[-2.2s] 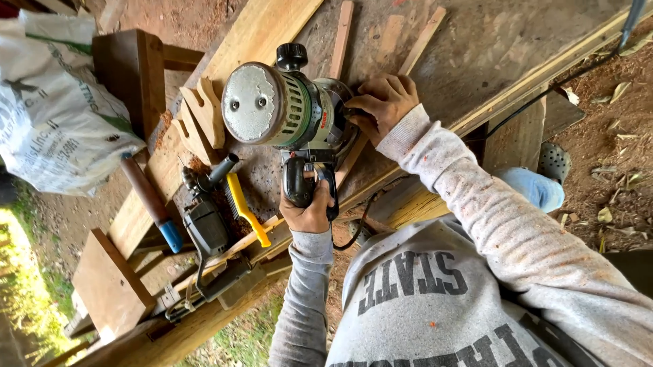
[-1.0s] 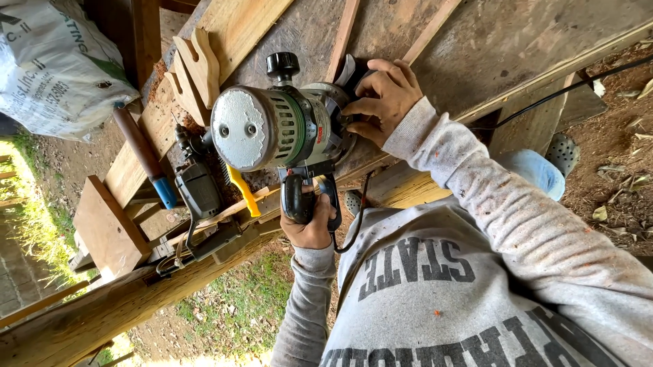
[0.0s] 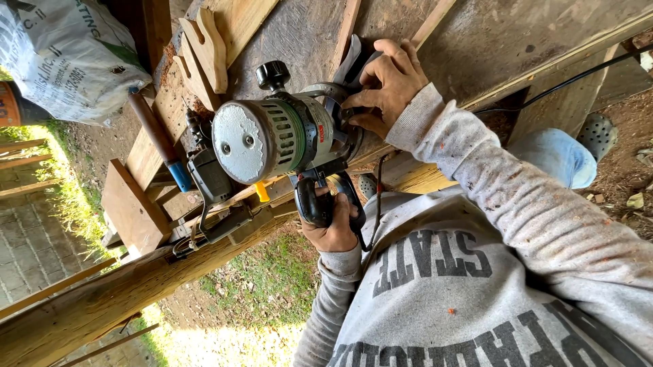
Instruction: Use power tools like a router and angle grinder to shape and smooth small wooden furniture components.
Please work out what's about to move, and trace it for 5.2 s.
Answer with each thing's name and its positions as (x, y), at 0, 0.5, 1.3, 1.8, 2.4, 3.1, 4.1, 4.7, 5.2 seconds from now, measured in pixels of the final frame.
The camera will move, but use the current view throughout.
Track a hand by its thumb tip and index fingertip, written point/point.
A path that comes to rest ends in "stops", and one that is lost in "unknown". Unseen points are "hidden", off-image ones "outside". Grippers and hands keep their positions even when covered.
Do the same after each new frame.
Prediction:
green and silver electric router: (284, 136) (288, 140) (283, 143) (267, 120) (211, 104) (215, 121) (242, 79) (262, 66) (271, 60)
dark slotted wooden piece: (352, 67) (352, 67) (352, 67) (352, 67) (335, 113) (317, 111) (306, 134) (306, 134) hidden
left hand: (342, 201)/(325, 191) (345, 206)/(328, 195) (342, 207)/(325, 197) (302, 195)/(275, 175) (238, 163)/(226, 154) (249, 175)/(235, 167) (278, 143)/(268, 143) (290, 144)/(279, 138) (287, 145)/(279, 140)
right hand: (351, 119)/(349, 102) (352, 123)/(349, 105) (346, 129)/(346, 110) (359, 128)/(345, 91) (373, 94)/(359, 80) (336, 112)/(328, 56) (330, 110)/(356, 71) (319, 117)/(354, 59) (330, 99)/(339, 71)

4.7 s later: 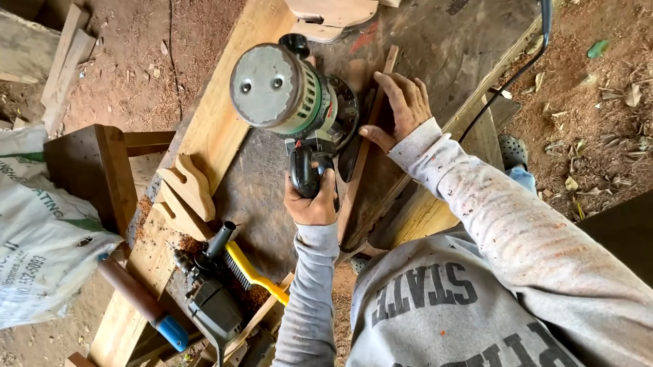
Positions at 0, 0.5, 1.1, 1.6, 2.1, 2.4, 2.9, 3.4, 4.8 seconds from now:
green and silver electric router: (292, 99) (301, 90) (318, 80) (321, 78) (325, 77) (324, 77) (313, 83) (304, 88) (286, 109)
left hand: (327, 169)/(316, 165) (326, 170)/(320, 164) (332, 165)/(327, 157) (332, 168)/(327, 159) (334, 168)/(329, 158) (333, 168)/(329, 159) (331, 174)/(326, 165) (326, 175)/(319, 166) (320, 187)/(310, 176)
right hand: (355, 132)/(378, 71) (360, 115)/(363, 88) (374, 100)/(379, 90) (376, 101)/(382, 94) (379, 101)/(385, 97) (379, 102)/(384, 97) (371, 106)/(377, 97) (368, 111)/(374, 98) (359, 134)/(352, 99)

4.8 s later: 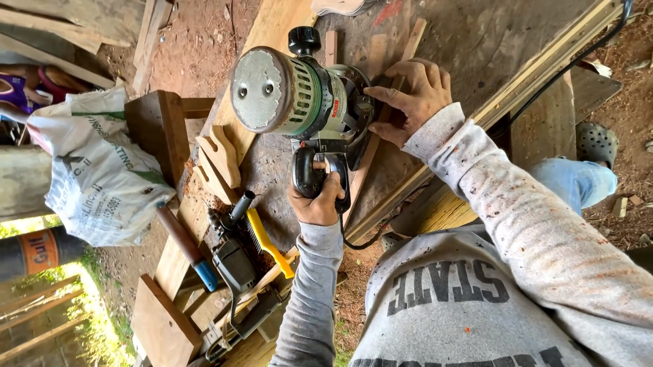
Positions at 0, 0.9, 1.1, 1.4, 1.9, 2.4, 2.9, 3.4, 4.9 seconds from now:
green and silver electric router: (301, 102) (298, 116) (299, 118) (298, 120) (298, 124) (298, 124) (298, 116) (233, 127) hidden
dark slotted wooden piece: (365, 138) (365, 138) (365, 138) (365, 138) (365, 138) (365, 138) (365, 138) (365, 138) (302, 216)
left hand: (333, 180)/(322, 168) (336, 193)/(324, 181) (338, 195)/(324, 184) (341, 196)/(327, 185) (346, 195)/(332, 183) (351, 192)/(333, 181) (338, 184)/(310, 165) (252, 182)/(239, 168) unknown
right hand: (377, 128)/(368, 91) (379, 137)/(366, 100) (377, 139)/(364, 101) (370, 140)/(364, 99) (368, 137)/(365, 98) (366, 135)/(361, 96) (367, 148)/(366, 81) (354, 144)/(352, 81) (329, 221)/(319, 190)

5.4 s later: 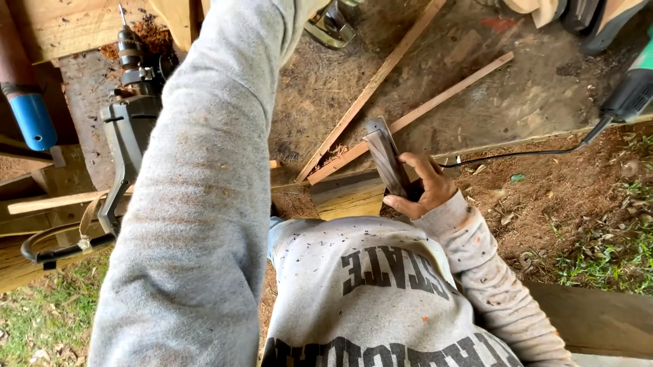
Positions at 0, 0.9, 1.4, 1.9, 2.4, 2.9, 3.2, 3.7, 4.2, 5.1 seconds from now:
dark slotted wooden piece: (390, 161) outside outside outside stops
dark and tan slotted wooden piece: (617, 22) (617, 22) (617, 22) outside (617, 44) (447, 103) (439, 100) (415, 123) (451, 119) (450, 114)
right hand: (384, 197)/(398, 157) outside outside outside (627, 62)/outside (478, 118)/(464, 68) (459, 119)/(458, 63) (424, 141)/(431, 93) (471, 121)/(498, 82) (467, 112)/(485, 89)

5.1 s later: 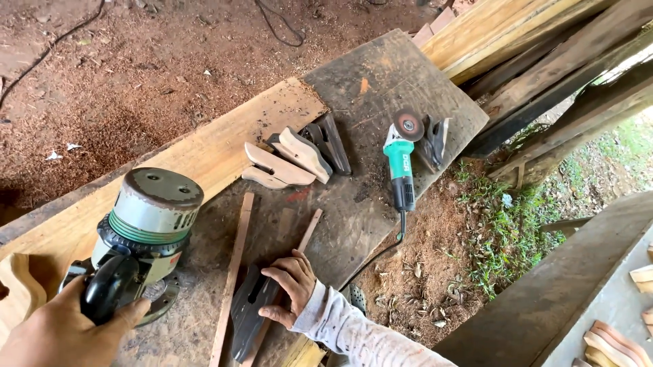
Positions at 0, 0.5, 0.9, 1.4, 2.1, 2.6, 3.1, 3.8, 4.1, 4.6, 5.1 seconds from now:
green and silver electric router: (145, 243) (113, 230) (66, 270) (55, 289) (131, 290) (156, 270) (170, 275) (178, 271) (183, 274) (191, 281) (188, 277)
dark and tan slotted wooden piece: (252, 309) (237, 299) (225, 328) (212, 308) (228, 282) stops
left hand: (133, 310)/(114, 290) (119, 289)/(92, 286) (128, 322)/(76, 321) (130, 333)/(101, 347) (199, 343)/(171, 345) (198, 351)/(181, 349) (201, 361)/(189, 354) (192, 359)/(187, 352) (202, 359)/(195, 352) (214, 360)/(208, 351) (208, 357)/(200, 351)
right hand: (259, 309)/(263, 271) (246, 296)/(252, 259) (239, 313)/(238, 271) (215, 312)/(225, 261) (228, 307)/(239, 249) (220, 309)/(235, 247) (230, 296)/(226, 261) (234, 273)/(235, 261) (239, 271)/(238, 260) (243, 269)/(241, 260) (245, 270)/(245, 260)

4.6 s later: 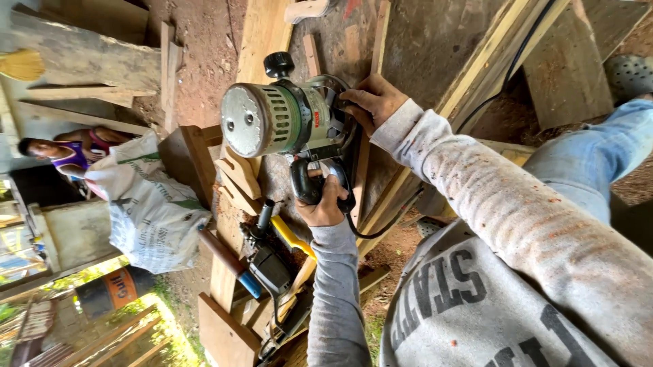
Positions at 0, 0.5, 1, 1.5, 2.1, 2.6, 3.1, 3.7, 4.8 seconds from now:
green and silver electric router: (288, 118) (289, 115) (289, 121) (283, 135) (289, 152) (287, 165) (281, 166) (281, 177) (283, 177)
left hand: (330, 179)/(321, 173) (331, 177)/(322, 172) (331, 184)/(316, 176) (333, 197)/(320, 187) (340, 211)/(325, 201) (340, 222)/(325, 213) (338, 223)/(323, 214) (342, 230)/(325, 222) (331, 237)/(305, 224)
right hand: (348, 103)/(343, 94) (350, 104)/(347, 93) (351, 114)/(346, 104) (347, 122)/(340, 111) (349, 133)/(343, 124) (348, 145)/(343, 137) (344, 145)/(338, 137) (341, 153)/(337, 144) (344, 162)/(343, 144)

